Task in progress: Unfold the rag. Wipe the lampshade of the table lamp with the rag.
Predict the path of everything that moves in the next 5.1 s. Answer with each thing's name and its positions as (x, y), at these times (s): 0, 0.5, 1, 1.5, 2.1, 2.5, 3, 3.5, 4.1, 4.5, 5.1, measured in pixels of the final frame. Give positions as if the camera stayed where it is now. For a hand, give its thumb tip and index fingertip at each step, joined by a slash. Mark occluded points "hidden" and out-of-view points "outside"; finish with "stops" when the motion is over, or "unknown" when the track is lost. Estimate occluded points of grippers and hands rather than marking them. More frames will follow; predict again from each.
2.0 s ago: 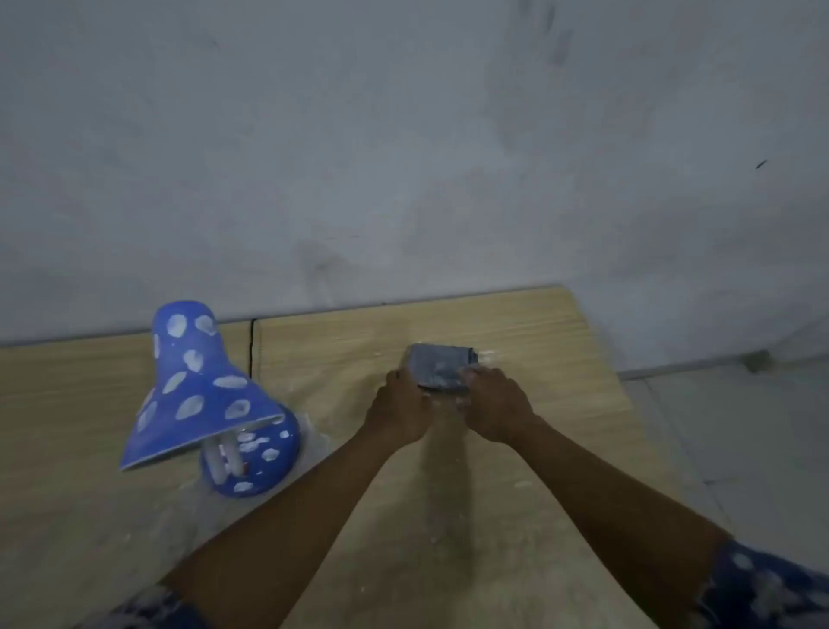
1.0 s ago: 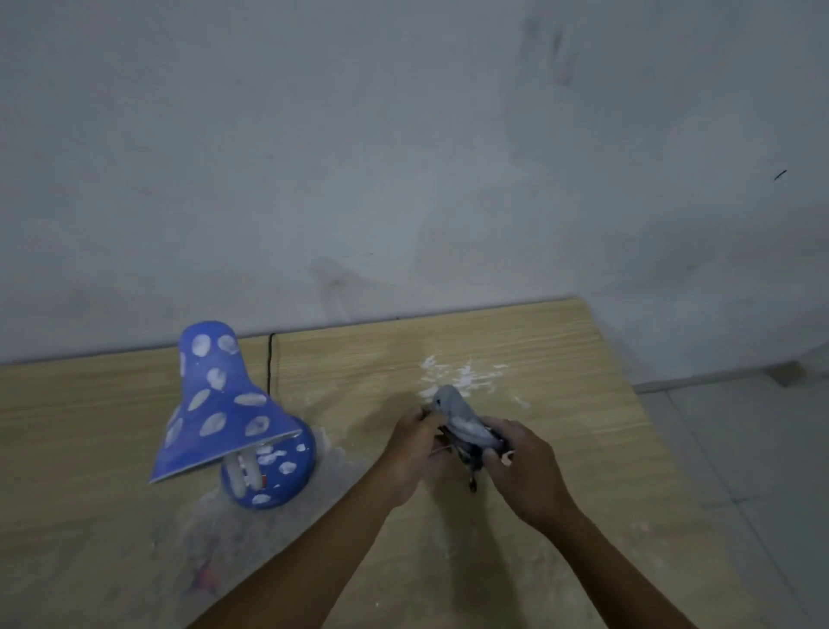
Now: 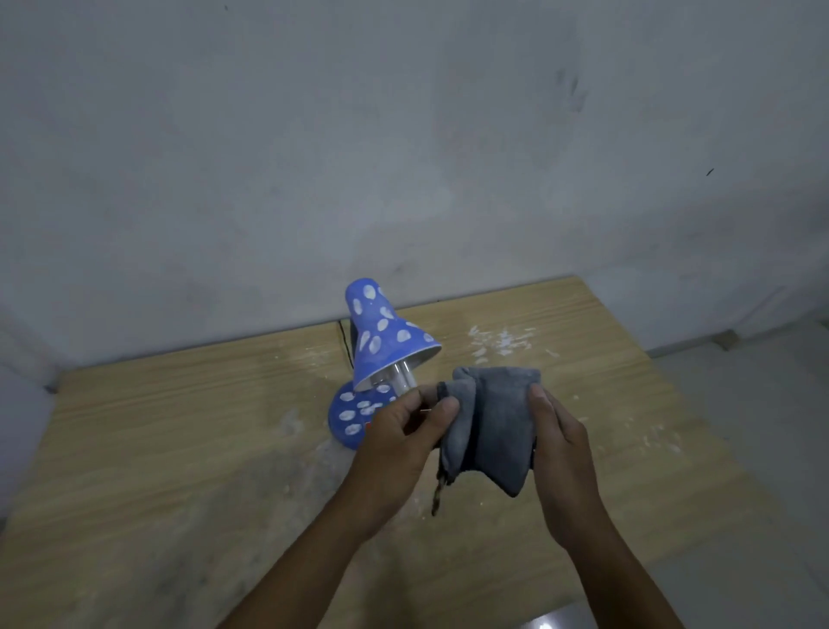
grey and purple rag: (490, 425) (414, 464) (416, 463) (398, 476) (392, 479) (405, 500) (448, 475) (460, 487) (503, 407) (520, 375) (478, 348)
left hand: (447, 400)/(460, 392) (343, 418)/(361, 414) (424, 486)/(413, 470) (371, 455)/(379, 455) (332, 417)/(352, 433) (339, 432)/(363, 446) (358, 456)/(385, 455) (376, 455)/(382, 455) (567, 482)/(556, 442) (412, 375)/(425, 373) (397, 353)/(410, 359)
right hand: (534, 387)/(500, 391) (482, 415)/(444, 424) (447, 424)/(415, 433) (397, 468)/(394, 429) (510, 429)/(453, 434) (545, 446)/(448, 460) (507, 469)/(470, 452) (527, 451)/(457, 449) (551, 408)/(504, 396) (518, 365)/(512, 362) (470, 367)/(455, 358)

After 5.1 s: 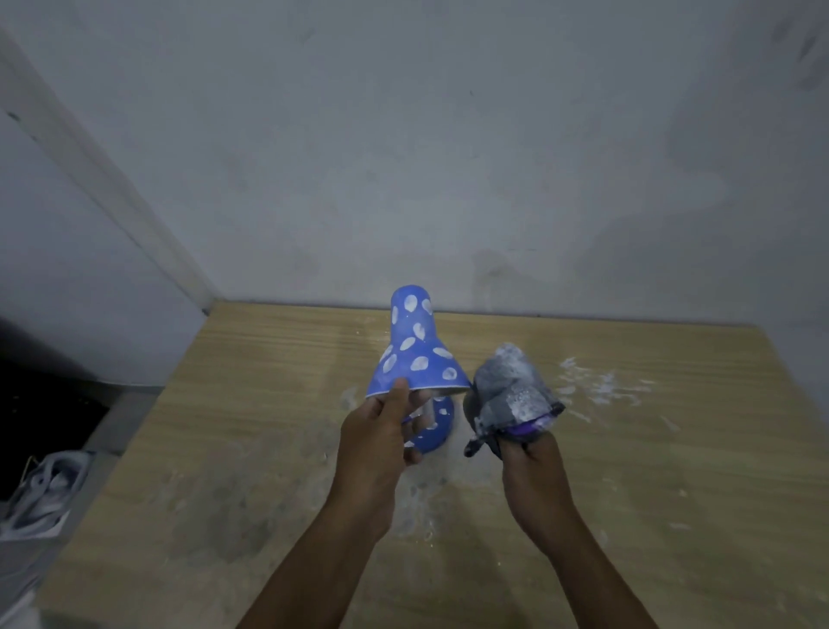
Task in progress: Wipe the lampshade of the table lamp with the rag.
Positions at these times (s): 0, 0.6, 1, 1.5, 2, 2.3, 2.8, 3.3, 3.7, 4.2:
grey and purple rag: (510, 399) (492, 396) (483, 396) (478, 404) (491, 401) (476, 403) (517, 404) (495, 403) (506, 390) (436, 396)
blue table lamp: (417, 364) (419, 367) (415, 367) (415, 366) (414, 364) (413, 365) (411, 364) (407, 362) (389, 360) (382, 359)
left hand: (404, 378)/(421, 388) (408, 384)/(422, 399) (408, 385)/(428, 397) (405, 382)/(427, 396) (401, 379)/(422, 391) (407, 379)/(427, 403) (396, 380)/(418, 390) (393, 379)/(411, 389) (347, 365)/(363, 373) (341, 362)/(352, 373)
right hand: (492, 419)/(478, 402) (472, 423)/(465, 397) (461, 419)/(464, 389) (463, 430)/(446, 418) (479, 431)/(472, 400) (458, 416)/(461, 401) (525, 420)/(516, 395) (472, 414)/(488, 406) (531, 382)/(506, 370) (432, 400)/(417, 386)

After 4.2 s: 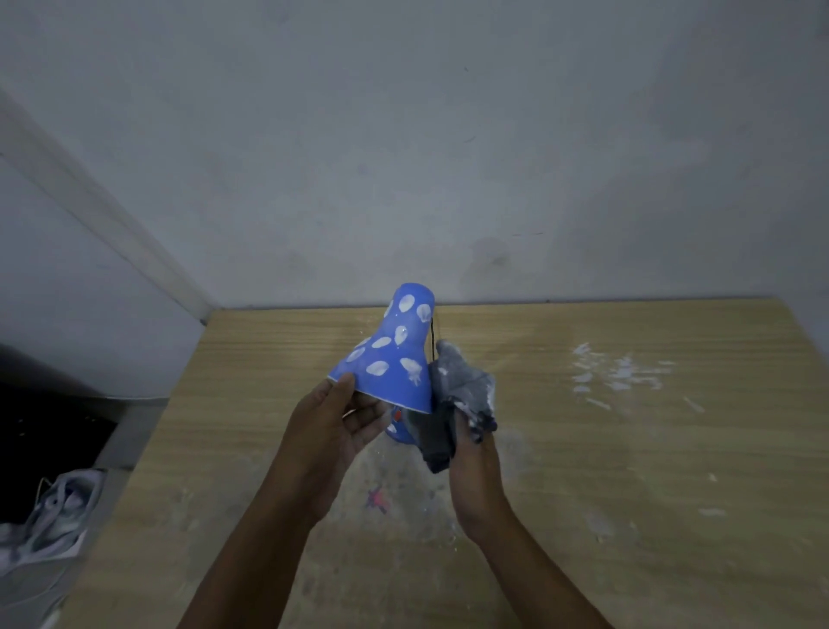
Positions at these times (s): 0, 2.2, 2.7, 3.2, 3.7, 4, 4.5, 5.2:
grey and purple rag: (455, 399) hidden (458, 381) (470, 431) (471, 395) (457, 404) (425, 393) (510, 410)
blue table lamp: (394, 363) (393, 362) (394, 364) (394, 361) (396, 364) (392, 362) (391, 356) (412, 365)
left hand: (352, 372)/(365, 384) (362, 372)/(373, 383) (365, 373)/(375, 387) (364, 368)/(373, 385) (362, 374)/(372, 389) (362, 371)/(370, 386) (370, 374)/(374, 395) (356, 383)/(379, 406)

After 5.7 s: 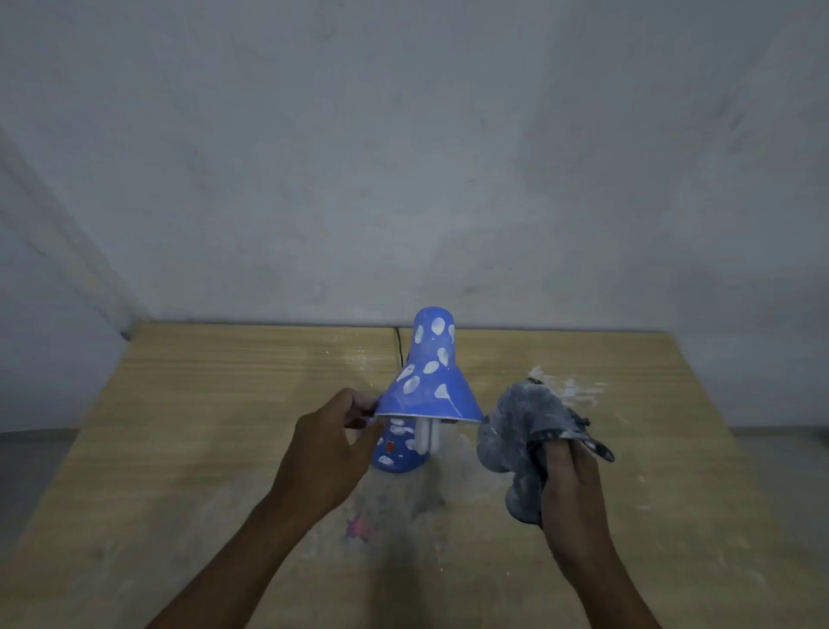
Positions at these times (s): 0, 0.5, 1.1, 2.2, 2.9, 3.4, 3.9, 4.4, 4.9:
grey and purple rag: (531, 438) (510, 446) (483, 419) (530, 493) (572, 471) (578, 442) (487, 404) (508, 451) (466, 435)
blue table lamp: (426, 388) (434, 391) (427, 388) (453, 387) (443, 383) (448, 379) (418, 380) stops
left hand: (383, 420)/(380, 412) (417, 443)/(405, 415) (417, 435)/(408, 411) (398, 394)/(402, 389) (391, 408)/(373, 389) (464, 403)/(466, 422) (402, 393)/(415, 396) (392, 390)/(404, 398) (403, 393)/(412, 400)
right hand: (547, 431)/(513, 435) (514, 438)/(498, 432) (471, 427)/(476, 400) (587, 489)/(572, 469) (625, 442)/(582, 415) (611, 406)/(565, 391) (491, 416)/(467, 398) (513, 459)/(504, 463) (467, 464)/(441, 456)

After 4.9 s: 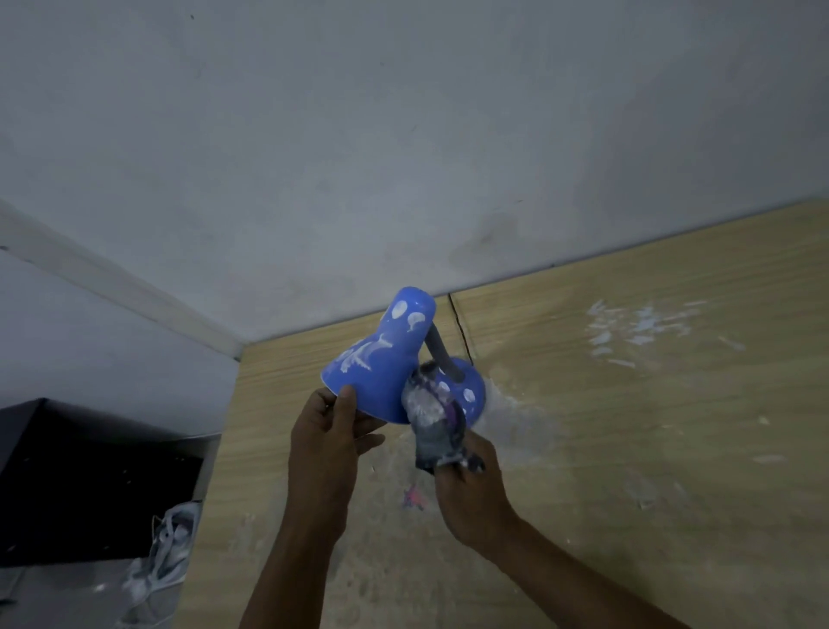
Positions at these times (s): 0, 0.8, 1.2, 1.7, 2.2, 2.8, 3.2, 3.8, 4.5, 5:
grey and purple rag: (435, 415) (490, 398) (442, 342) (463, 394) (422, 355) (485, 347) (419, 312) (439, 403) (504, 370) (520, 414)
blue table lamp: (392, 362) (392, 364) (392, 368) (391, 366) (384, 374) (388, 372) (388, 371) (377, 372) (407, 370) (407, 369)
left hand: (348, 388)/(364, 392) (350, 386)/(360, 382) (366, 397)/(364, 395) (362, 394)/(360, 394) (366, 394)/(364, 397) (344, 394)/(356, 391) (343, 386)/(364, 395) (343, 391)/(354, 410) (389, 399)/(411, 397) (382, 399)/(404, 401)
right hand: (431, 447)/(414, 439) (506, 393)/(484, 406) (433, 370)/(415, 352) (471, 398)/(456, 404) (419, 383)/(431, 335) (503, 347)/(483, 347) (427, 326)/(422, 327) (432, 409)/(444, 435) (503, 382)/(490, 379) (546, 351)/(494, 347)

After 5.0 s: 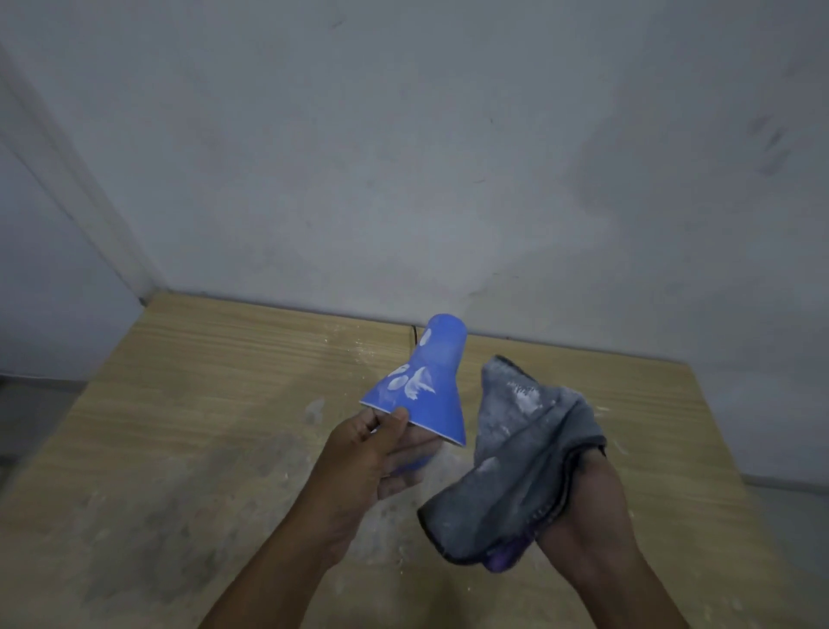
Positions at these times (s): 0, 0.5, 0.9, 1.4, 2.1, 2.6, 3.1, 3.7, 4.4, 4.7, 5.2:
grey and purple rag: (521, 459) (561, 451) (553, 460) (540, 453) (461, 376) (435, 421) (506, 392) (526, 404) (458, 389) (447, 400) (475, 422)
blue table lamp: (422, 386) (439, 390) (433, 393) (424, 399) (411, 385) (407, 385) (417, 385) (406, 411) (388, 423) (378, 421) (392, 430)
left hand: (407, 408)/(424, 416) (429, 417)/(441, 414) (416, 428)/(432, 432) (359, 430)/(371, 433) (385, 409)/(410, 411) (386, 411)/(400, 419) (381, 406)/(404, 413) (384, 405)/(392, 419) (366, 415)/(384, 422) (356, 400)/(376, 409) (368, 417)/(389, 423)
right hand: (562, 412)/(512, 394) (599, 420)/(553, 399) (603, 441)/(545, 403) (607, 408)/(538, 402) (448, 383)/(440, 369) (452, 422)/(426, 416) (572, 357)/(522, 374) (553, 367)/(526, 413) (452, 403)/(446, 377) (443, 433)/(439, 399) (484, 391)/(457, 407)

